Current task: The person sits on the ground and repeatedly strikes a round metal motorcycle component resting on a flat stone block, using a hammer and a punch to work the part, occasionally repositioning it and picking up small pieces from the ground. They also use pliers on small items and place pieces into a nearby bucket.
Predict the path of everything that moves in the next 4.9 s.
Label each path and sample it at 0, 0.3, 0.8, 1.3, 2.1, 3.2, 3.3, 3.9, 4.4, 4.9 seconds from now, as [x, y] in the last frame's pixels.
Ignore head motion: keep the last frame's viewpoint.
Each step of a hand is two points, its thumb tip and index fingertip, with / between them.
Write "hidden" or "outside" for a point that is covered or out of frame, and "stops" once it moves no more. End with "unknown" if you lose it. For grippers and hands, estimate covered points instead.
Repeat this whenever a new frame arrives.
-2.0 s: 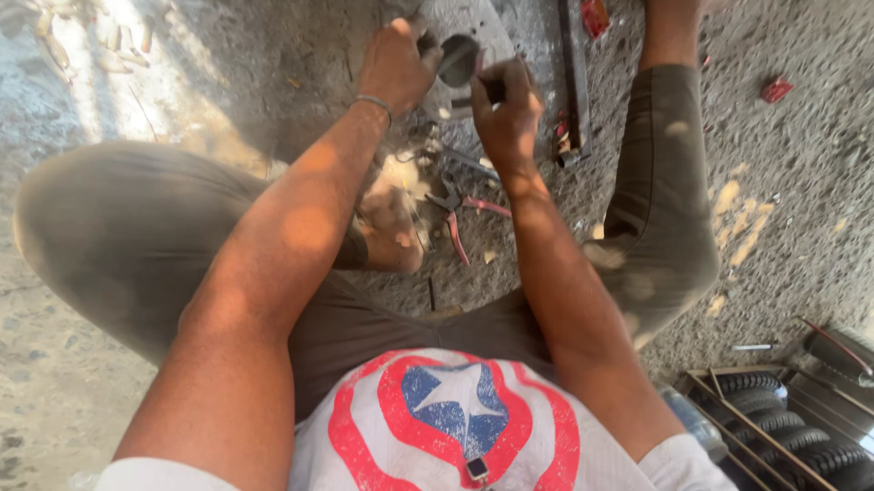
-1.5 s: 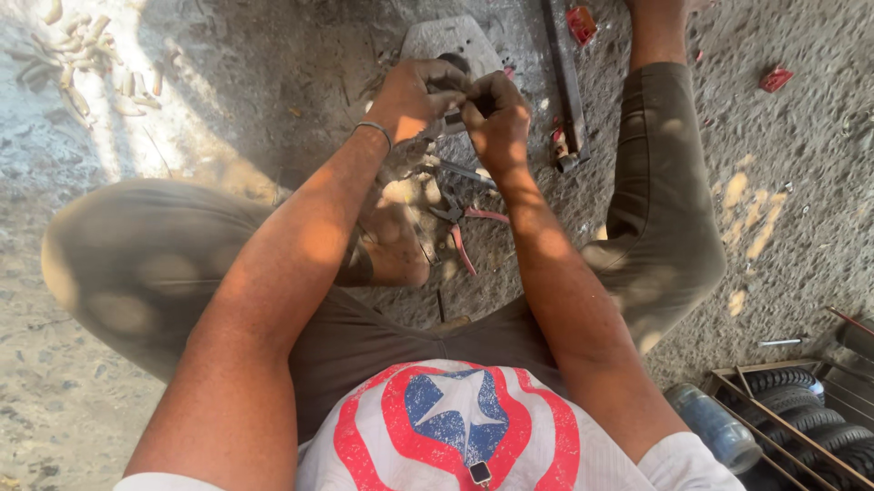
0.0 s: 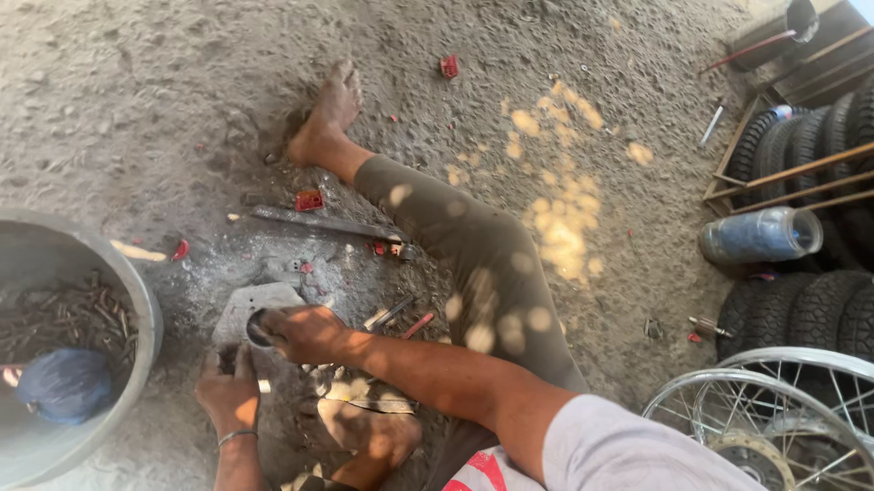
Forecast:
small grey metal strip: [228, 359] [239, 370] [237, 372] [269, 343] [249, 362] [255, 348] [257, 344] hidden hidden hidden
left hand: [245, 343]/[232, 345] [259, 361]/[248, 361] [254, 357]/[248, 362] [282, 339]/[280, 329] [268, 358]/[259, 356] [273, 348]/[260, 343] [268, 343]/[263, 332] [265, 339]/[254, 337] [252, 349]/[243, 343] [252, 340]/[237, 329]
right hand: [269, 340]/[266, 322] [281, 353]/[277, 342] [298, 345]/[280, 330] [336, 346]/[323, 324] [347, 341]/[351, 322] [363, 331]/[365, 320] [361, 328]/[363, 317] [345, 322]/[348, 313] [336, 322]/[339, 313] [332, 318]/[337, 310]

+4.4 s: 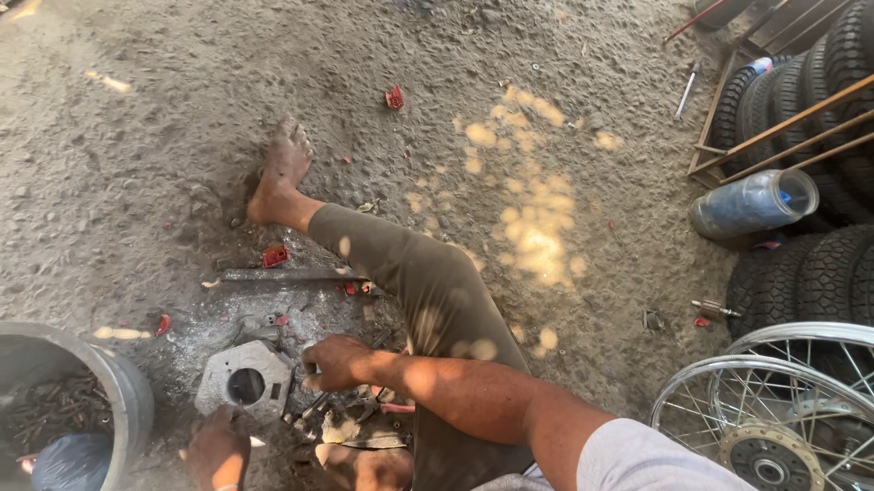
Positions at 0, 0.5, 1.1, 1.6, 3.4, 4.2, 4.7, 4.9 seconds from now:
left hand: [245, 419]/[237, 413] [241, 410]/[227, 402] [222, 399]/[218, 394] [225, 401]/[212, 391] [202, 399]/[208, 364] unknown
right hand: [308, 384]/[312, 374] [303, 382]/[309, 371] [299, 380]/[305, 369] [295, 377]/[302, 364] [303, 374]/[305, 358] [303, 360]/[309, 354] [312, 366]/[319, 358] [320, 370]/[326, 361]

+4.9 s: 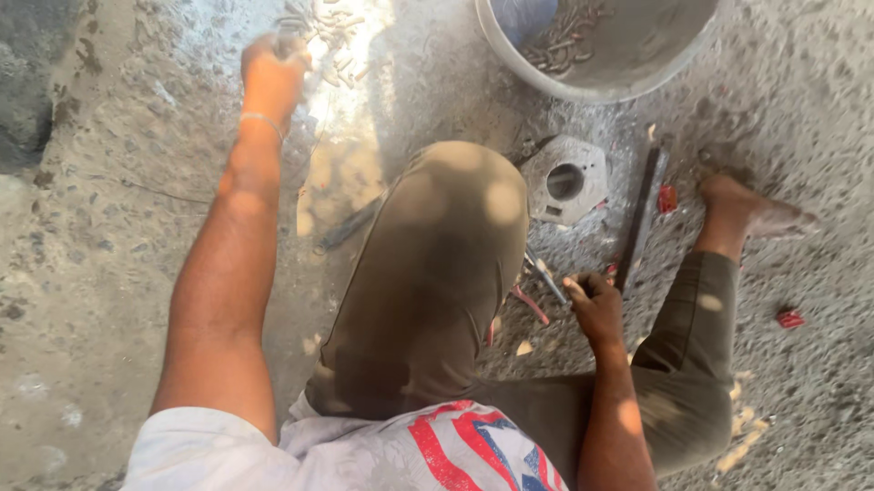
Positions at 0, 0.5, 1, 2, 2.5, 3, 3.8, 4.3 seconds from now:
metal ball-peen hammer: [542, 274] [542, 274] [542, 274] [542, 274] [528, 254] [512, 250] [551, 208] [542, 210]
small grey metal strip with clip: hidden hidden hidden [722, 129] [589, 150] [535, 158] hidden hidden
left hand: [306, 53]/[302, 48] [353, 75]/[349, 65] [361, 61]/[357, 56] [721, 119]/[722, 123] [541, 171]/[547, 160] [522, 166]/[534, 158] [512, 169]/[520, 162] [508, 173]/[522, 159]
right hand: [566, 279]/[569, 283] [557, 278]/[559, 280] [556, 277]/[559, 279] [558, 276]/[564, 278] [551, 270]/[557, 270] [508, 266]/[517, 263] [540, 231]/[533, 247] [536, 230]/[531, 247]

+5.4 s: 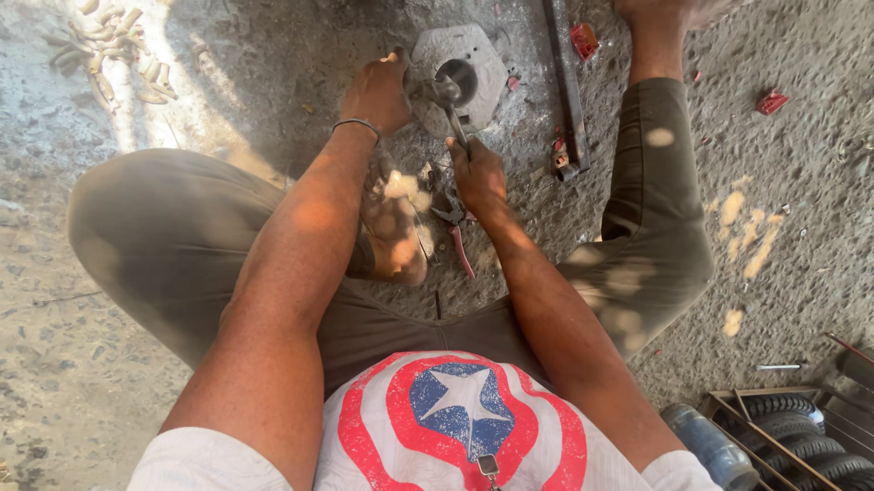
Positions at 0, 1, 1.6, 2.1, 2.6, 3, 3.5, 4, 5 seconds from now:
metal ball-peen hammer: [452, 115] [489, 106] [450, 119] [488, 86] [448, 119] [463, 114] [491, 99] [484, 98] [493, 94]
left hand: [399, 97]/[398, 71] [407, 96]/[405, 76] [395, 94]/[397, 80] [405, 99]/[406, 89] [403, 97]/[402, 90] [401, 95]/[403, 85] [408, 98]/[406, 92] [403, 100]/[405, 91] [414, 99]/[412, 88]
right hand: [452, 141]/[456, 160] [475, 136]/[469, 148] [459, 140]/[456, 151] [481, 124]/[487, 153] [450, 145]/[458, 168] [464, 138]/[464, 153] [483, 133]/[483, 151] [477, 134]/[481, 156] [483, 129]/[486, 151]

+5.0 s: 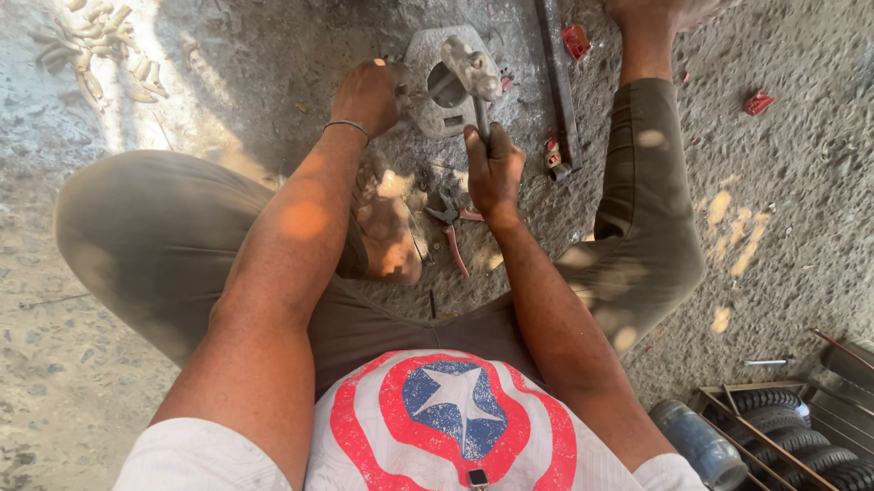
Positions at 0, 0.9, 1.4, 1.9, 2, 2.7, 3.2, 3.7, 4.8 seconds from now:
metal ball-peen hammer: [478, 98] [432, 120] [469, 92] [433, 143] [430, 163] [418, 176] [420, 174] stops
small grey metal strip with clip: [411, 93] [409, 87] [408, 84] [401, 79] [404, 77] hidden hidden hidden [460, 113]
left hand: [401, 102]/[398, 91] [383, 87]/[391, 74] [383, 84]/[396, 68] [392, 86]/[395, 70] [396, 82]/[398, 69] [419, 90]/[418, 88] [413, 92]/[413, 91] [417, 91]/[420, 89] [453, 114]/[463, 95]
right hand: [469, 132]/[472, 154] [443, 150]/[454, 165] [462, 127]/[467, 149] [444, 166]/[454, 171] [440, 174]/[451, 173] [426, 191]/[434, 189] [425, 190]/[434, 189] [424, 190]/[434, 187] [457, 119]/[465, 111]

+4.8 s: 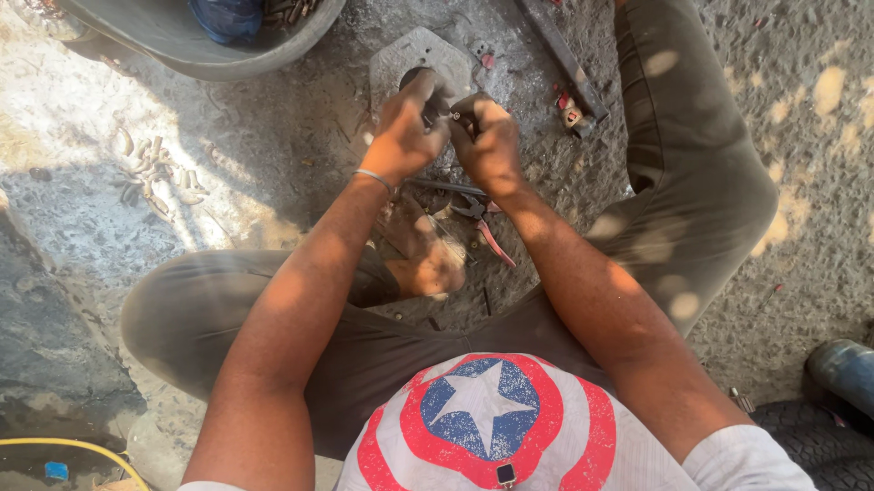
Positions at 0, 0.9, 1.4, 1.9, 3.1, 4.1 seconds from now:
metal ball-peen hammer: [437, 185] [427, 189] [410, 125] [417, 102] [418, 125] [436, 87]
small grey metal strip with clip: [449, 116] [384, 103] [375, 100] [387, 99] [382, 103] [379, 103]
left hand: [441, 121]/[444, 99] [370, 106]/[370, 93] [358, 111]/[365, 102] [363, 111]/[366, 103] [377, 112]/[372, 111] [382, 116]/[375, 111]
right hand: [450, 122]/[455, 111] [455, 197]/[457, 184] [446, 162]/[459, 177] [441, 130]/[458, 150] [442, 142]/[449, 157] [453, 131]/[468, 149]

